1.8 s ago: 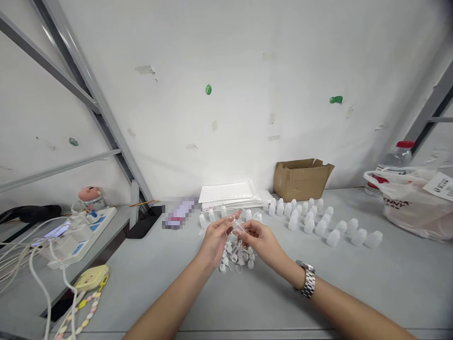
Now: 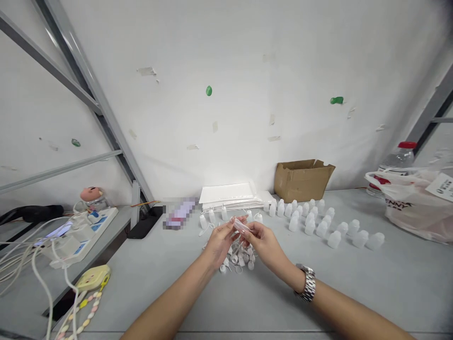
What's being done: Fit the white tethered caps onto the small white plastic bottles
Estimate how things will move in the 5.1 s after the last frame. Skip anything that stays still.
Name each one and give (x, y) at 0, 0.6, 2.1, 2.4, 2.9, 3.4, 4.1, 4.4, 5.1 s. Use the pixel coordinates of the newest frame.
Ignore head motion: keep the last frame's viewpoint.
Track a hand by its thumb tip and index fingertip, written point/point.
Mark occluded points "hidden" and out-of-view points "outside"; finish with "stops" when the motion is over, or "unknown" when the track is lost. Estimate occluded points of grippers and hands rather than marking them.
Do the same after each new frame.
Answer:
small white plastic bottle: (241, 227) (239, 226) (248, 219) (244, 223) (243, 224) stops
white tethered cap: (235, 222) (234, 223) (231, 225) (226, 215) (231, 218) (232, 220) (234, 221) stops
left hand: (234, 217)/(245, 218) (234, 217)/(243, 219) (232, 225)/(230, 224) (228, 213)/(226, 213) (231, 216)/(231, 214) (230, 216)/(233, 215) stops
right hand: (239, 228)/(241, 235) (242, 228)/(242, 236) (247, 218)/(247, 226) (244, 221)/(244, 228) (242, 225)/(241, 228) (243, 235)/(238, 228) (241, 227)/(241, 235) (242, 230)/(242, 232) (246, 218)/(243, 239)

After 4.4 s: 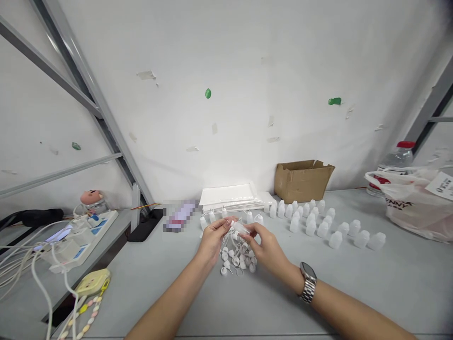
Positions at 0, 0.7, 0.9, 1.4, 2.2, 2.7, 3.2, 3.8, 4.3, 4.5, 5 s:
small white plastic bottle: (241, 230) (243, 228) (243, 227) (242, 229) (240, 231) (252, 213) (250, 218) (246, 228) (246, 229) (245, 232) (247, 224)
white tethered cap: (234, 224) (237, 224) (236, 224) (235, 225) (235, 227) (247, 205) (240, 215) (236, 228) (237, 229) (237, 232) (237, 226)
left hand: (232, 221)/(234, 219) (235, 221)/(236, 219) (234, 221)/(233, 217) (232, 220)/(231, 217) (234, 222)/(233, 218) (232, 216)/(242, 223) (231, 222)/(232, 219) (232, 220)/(231, 220) (234, 221)/(232, 221) (236, 224)/(234, 224) (230, 215)/(233, 219)
right hand: (243, 232)/(243, 234) (246, 220)/(244, 241) (240, 229)/(244, 230) (239, 232)/(243, 231) (241, 229)/(248, 244) (255, 214)/(256, 218) (252, 219)/(250, 219) (248, 230)/(244, 226) (248, 231)/(244, 228) (247, 234)/(243, 230) (248, 226)/(247, 224)

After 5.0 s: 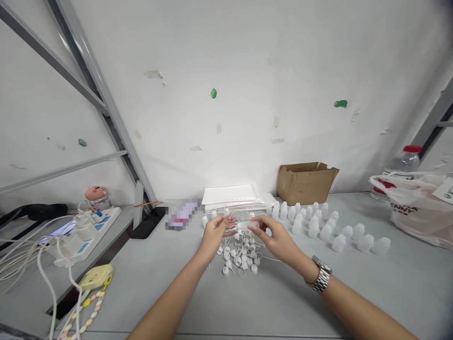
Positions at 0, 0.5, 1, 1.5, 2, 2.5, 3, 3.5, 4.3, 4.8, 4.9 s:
small white plastic bottle: (250, 225) (252, 222) (249, 224) (289, 221) (271, 225) stops
white tethered cap: (240, 226) (242, 223) (239, 224) (284, 215) (271, 220) stops
small white plastic bottle: (297, 227) (297, 227) (297, 227) (297, 228) (297, 228) (297, 229) (290, 237) (250, 217) (244, 227) (243, 231) (243, 232)
white tethered cap: hidden hidden hidden hidden hidden hidden hidden (225, 236) (234, 227) stops
left hand: (233, 214)/(235, 219) (236, 216)/(236, 227) (237, 218)/(237, 229) (236, 229)/(235, 230) (237, 233)/(236, 236) (227, 224)/(230, 224) (231, 230)/(234, 230) (229, 236)/(227, 235) (240, 231)/(232, 229) (234, 221)/(232, 223) (236, 222)/(233, 224)
right hand: (251, 226)/(249, 224) (253, 222)/(252, 223) (252, 226)/(250, 226) (283, 220)/(287, 223) (268, 230)/(272, 232) (295, 221)/(299, 226) (287, 233)/(290, 236) (244, 222)/(256, 226) (240, 230)/(248, 241) (240, 233)/(252, 241) (240, 235)/(252, 242)

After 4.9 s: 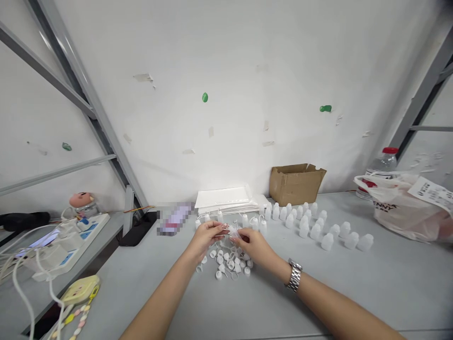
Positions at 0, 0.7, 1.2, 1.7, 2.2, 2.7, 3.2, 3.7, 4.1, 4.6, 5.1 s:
white tethered cap: (227, 229) (227, 226) (220, 217) (221, 219) (225, 224) (227, 225) (228, 223) (227, 223) (228, 224) (228, 226) (226, 221)
left hand: (228, 225)/(225, 227) (228, 224)/(224, 223) (224, 220)/(219, 213) (224, 219)/(223, 221) (226, 219)/(225, 224) (227, 222)/(225, 222) (227, 221)/(229, 218) (227, 222)/(228, 219) (226, 221)/(231, 221) (230, 225)/(236, 223) (224, 219)/(231, 218)
right hand: (233, 237)/(245, 244) (233, 236)/(234, 237) (234, 236)/(235, 235) (235, 233)/(233, 229) (233, 235)/(232, 233) (235, 235)/(232, 230) (236, 233)/(233, 226) (237, 235)/(232, 224) (235, 238)/(231, 229) (235, 242)/(227, 233) (232, 233)/(229, 237)

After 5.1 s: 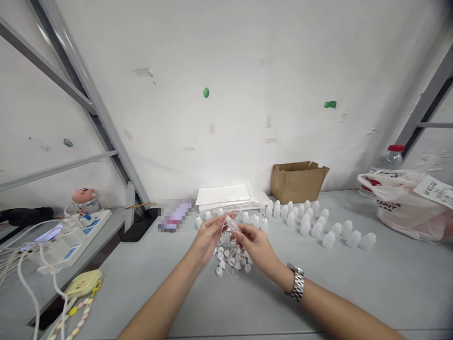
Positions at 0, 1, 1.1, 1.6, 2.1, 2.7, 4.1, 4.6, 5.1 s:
left hand: (225, 217)/(232, 215) (228, 218)/(236, 221) (229, 219)/(238, 223) (225, 216)/(233, 211) (230, 221)/(236, 218) (229, 219)/(235, 216) (226, 217)/(233, 216) (230, 220)/(236, 217) (225, 215)/(232, 214)
right hand: (233, 230)/(230, 234) (236, 237)/(236, 238) (236, 236)/(237, 240) (235, 232)/(234, 232) (234, 231)/(238, 239) (238, 234)/(234, 231) (238, 232)/(234, 230) (237, 236)/(233, 233) (231, 230)/(233, 235)

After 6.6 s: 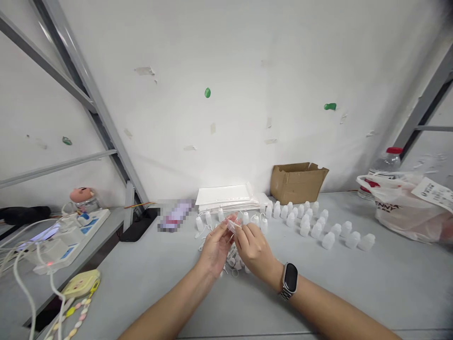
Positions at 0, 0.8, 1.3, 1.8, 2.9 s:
left hand: (228, 220)/(233, 214) (226, 217)/(230, 218) (233, 221)/(237, 215) (229, 220)/(233, 215) (230, 219)/(237, 227)
right hand: (238, 234)/(233, 238) (234, 231)/(237, 243) (236, 234)/(235, 234) (236, 236)/(233, 238) (236, 229)/(241, 243)

